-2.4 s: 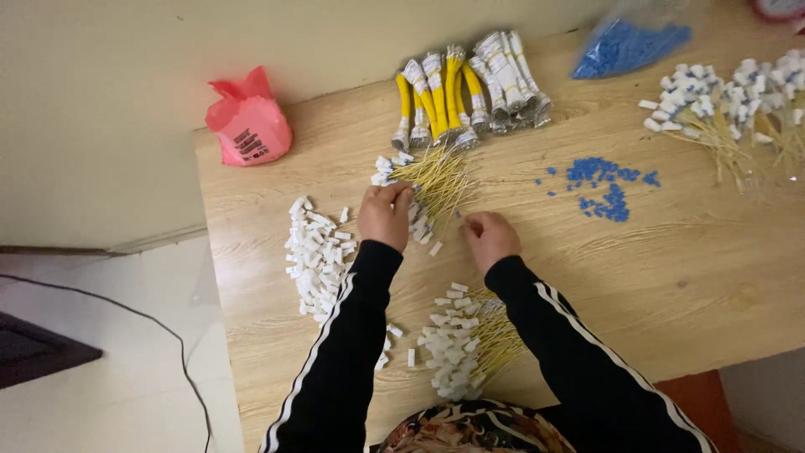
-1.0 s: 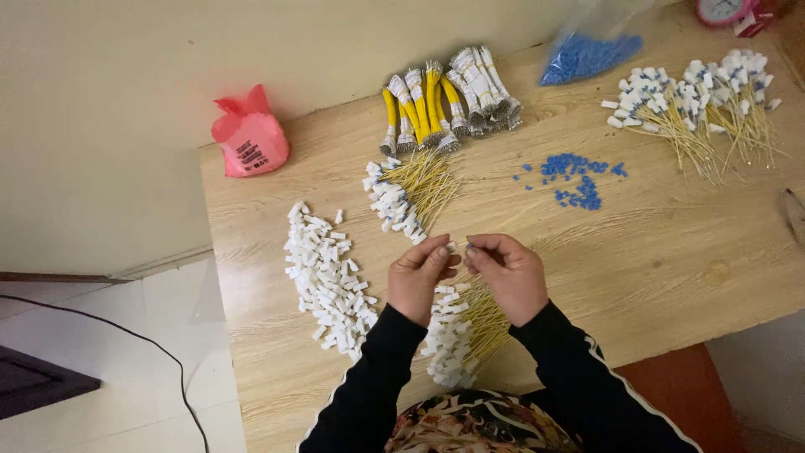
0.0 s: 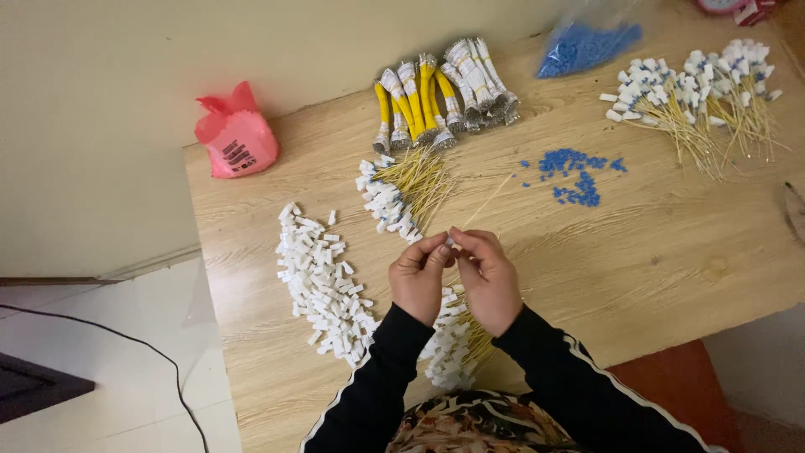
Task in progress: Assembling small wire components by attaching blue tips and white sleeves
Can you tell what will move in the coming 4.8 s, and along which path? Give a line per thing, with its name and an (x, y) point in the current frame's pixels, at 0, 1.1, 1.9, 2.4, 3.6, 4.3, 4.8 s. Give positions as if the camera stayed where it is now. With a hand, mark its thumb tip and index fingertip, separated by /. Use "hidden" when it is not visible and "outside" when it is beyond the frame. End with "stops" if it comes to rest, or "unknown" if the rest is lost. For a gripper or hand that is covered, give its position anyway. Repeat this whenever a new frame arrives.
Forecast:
yellow wire with white sleeve: hidden (464, 274) (477, 221) (483, 222) (484, 212) (463, 213) (469, 211)
small blue tip: hidden (502, 201) (477, 257) (473, 242) (473, 243) (459, 235) (453, 232)
left hand: (446, 248)/(445, 236) (448, 295)/(447, 278) (453, 262)/(448, 241) (471, 264)/(464, 245) (456, 260)/(457, 248) (451, 250)/(451, 241) (446, 244)/(447, 235)
right hand: (459, 253)/(452, 232) (501, 206)/(504, 202) (480, 258)/(481, 250) (481, 246)/(477, 237) (476, 242)/(482, 235) (470, 241)/(462, 229) (466, 244)/(456, 227)

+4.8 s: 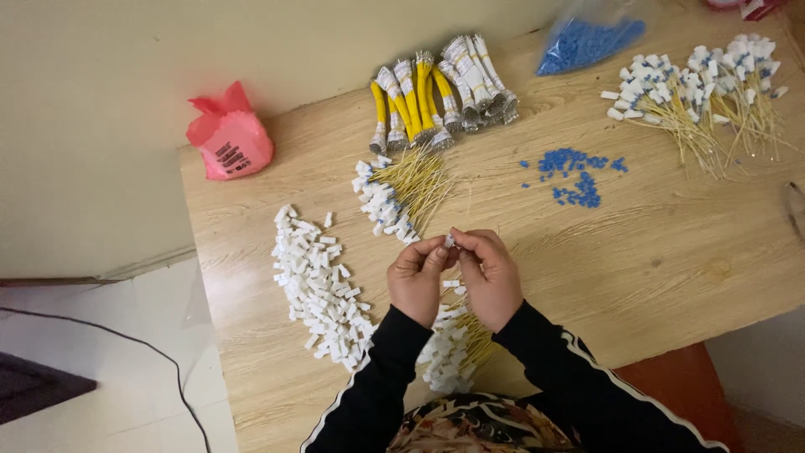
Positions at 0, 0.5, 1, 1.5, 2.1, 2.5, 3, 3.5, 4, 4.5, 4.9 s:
yellow wire with white sleeve: (467, 216) (403, 197) hidden hidden hidden hidden hidden hidden hidden hidden hidden
yellow wire with white sleeve: hidden (471, 266) (470, 267) (470, 218) (474, 233) (474, 240) (467, 252) (462, 248) (449, 210) (403, 197) hidden
small blue tip: hidden hidden (512, 210) (485, 258) (478, 260) (472, 255) (468, 248) (462, 245) (447, 215) hidden hidden
left hand: (443, 249)/(444, 240) (391, 211)/(385, 197) (452, 288)/(451, 275) (433, 259)/(436, 243) (453, 269)/(445, 246) (461, 270)/(452, 249) (462, 265)/(461, 249) (451, 260)/(453, 245) (441, 224)/(441, 211) (394, 225)/(394, 210) (441, 303)/(439, 287)
right hand: (463, 251)/(453, 233) (524, 185)/(530, 182) (516, 226)/(511, 213) (489, 261)/(480, 250) (484, 262)/(478, 255) (477, 257)/(476, 256) (476, 245)/(468, 245) (473, 247)/(464, 240) (471, 217)/(465, 211) (520, 164)/(526, 161) (534, 173)/(537, 169)

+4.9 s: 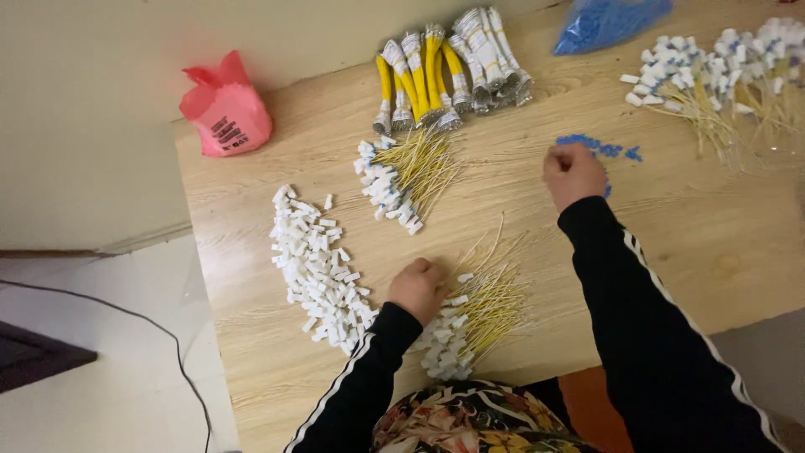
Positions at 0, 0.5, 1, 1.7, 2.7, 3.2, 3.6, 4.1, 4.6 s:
yellow wire with white sleeve: hidden hidden (448, 263) (475, 231) (497, 213) (483, 205) (423, 193) hidden hidden
yellow wire with white sleeve: hidden hidden hidden hidden hidden (493, 253) (493, 253) (487, 258) (443, 218)
small blue tip: hidden (546, 197) (515, 225) (502, 235) (480, 247) (464, 234) hidden hidden hidden
left hand: (446, 289)/(444, 273) (433, 282)/(425, 279) (430, 279)/(425, 271) (451, 253)/(453, 242) (470, 259)/(470, 241) (458, 241)/(459, 228) (412, 216)/(397, 199) (470, 276)/(469, 267) (433, 250)/(435, 248)
right hand: (548, 159)/(551, 154) (548, 203)/(547, 194) (518, 233)/(513, 216) (503, 246)/(500, 228) (488, 250)/(479, 243) (473, 247)/(465, 231) (533, 199)/(547, 194) (538, 207)/(543, 204) (536, 218)/(534, 223)

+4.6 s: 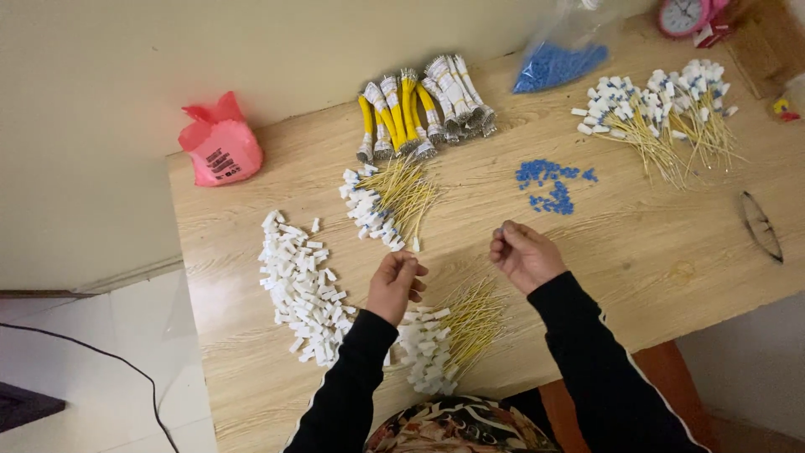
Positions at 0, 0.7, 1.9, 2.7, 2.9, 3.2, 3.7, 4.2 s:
yellow wire with white sleeve: (420, 230) (454, 232) (452, 242) hidden hidden hidden hidden hidden
yellow wire with white sleeve: hidden hidden hidden hidden hidden (462, 295) (438, 219) (458, 218)
small blue tip: (499, 232) (473, 247) (450, 244) hidden hidden hidden hidden hidden
small blue tip: hidden hidden hidden hidden hidden hidden (492, 232) (477, 246)
left hand: (413, 262)/(414, 260) (439, 264)/(440, 256) (446, 255)/(448, 248) (413, 258)/(406, 254) (442, 309)/(440, 294) (450, 316)/(446, 306) (430, 266)/(422, 253) (425, 259)/(435, 251)
right hand: (504, 228)/(503, 233) (477, 246)/(471, 241) (459, 246)/(450, 246) (536, 210)/(541, 211) (533, 214)/(543, 212) (529, 208)/(534, 210) (494, 239)/(498, 223) (481, 251)/(474, 239)

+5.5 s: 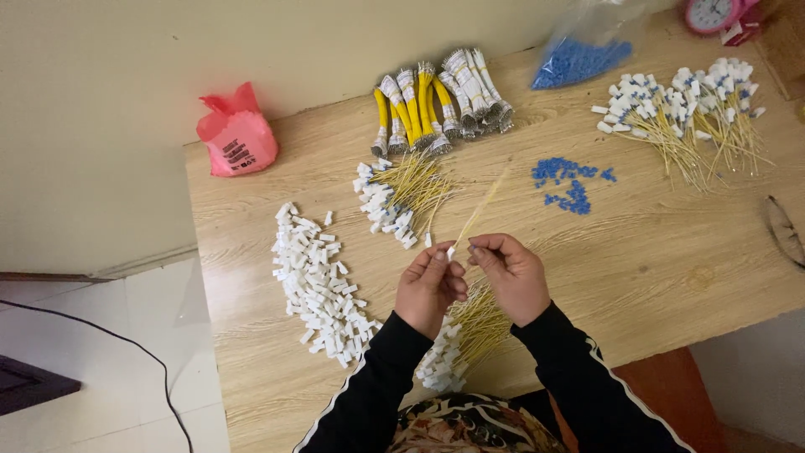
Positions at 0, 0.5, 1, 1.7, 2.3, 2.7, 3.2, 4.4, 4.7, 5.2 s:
yellow wire with white sleeve: hidden hidden hidden hidden hidden (446, 294) (459, 238) (469, 238) (466, 244) (418, 205)
small blue tip: hidden hidden hidden hidden (509, 270) (482, 279) (459, 273) (461, 255) (459, 254) hidden
left hand: (442, 253)/(454, 245) (462, 262)/(468, 249) (451, 254)/(458, 247) (403, 260)/(391, 246) (441, 314)/(440, 304) (431, 310)/(432, 301) (431, 269)/(439, 258) (456, 267)/(457, 252) (456, 264)/(456, 250) (412, 236)/(407, 228)
right hand: (477, 249)/(472, 243) (474, 250)/(470, 245) (468, 252)/(458, 241) (541, 198)/(547, 203) (511, 272)/(512, 266) (484, 283)/(481, 276) (461, 276)/(460, 272) (467, 258)/(459, 250) (470, 255)/(461, 245) (516, 203)/(521, 192)

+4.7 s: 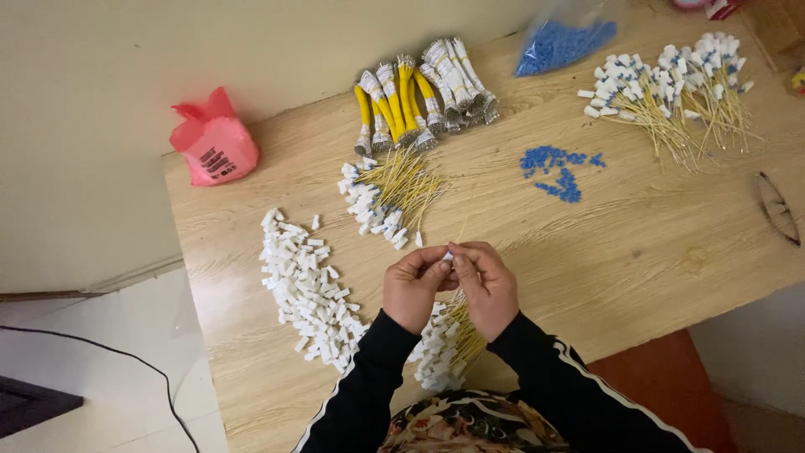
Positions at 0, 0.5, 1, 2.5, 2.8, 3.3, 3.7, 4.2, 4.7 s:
yellow wire with white sleeve: (457, 244) (408, 204) hidden hidden hidden hidden hidden hidden hidden
yellow wire with white sleeve: hidden hidden hidden (452, 257) (481, 238) (488, 231) (480, 228) (468, 242) (418, 216)
small blue tip: hidden hidden hidden (485, 269) (456, 267) (463, 262) (460, 261) (452, 262) (411, 231)
left hand: (448, 264)/(447, 250) (403, 236)/(398, 227) (407, 271)/(404, 263) (428, 272)/(423, 254) (451, 279)/(449, 262) (462, 276)/(458, 259) (461, 275)/(457, 260) (447, 267)/(449, 257) (409, 236)/(409, 231)
right hand: (461, 256)/(451, 246) (507, 196)/(511, 184) (523, 169)/(526, 175) (488, 266)/(480, 265) (458, 272)/(461, 272) (469, 263)/(467, 263) (467, 262)/(460, 265) (470, 257)/(456, 263) (477, 220)/(482, 210)

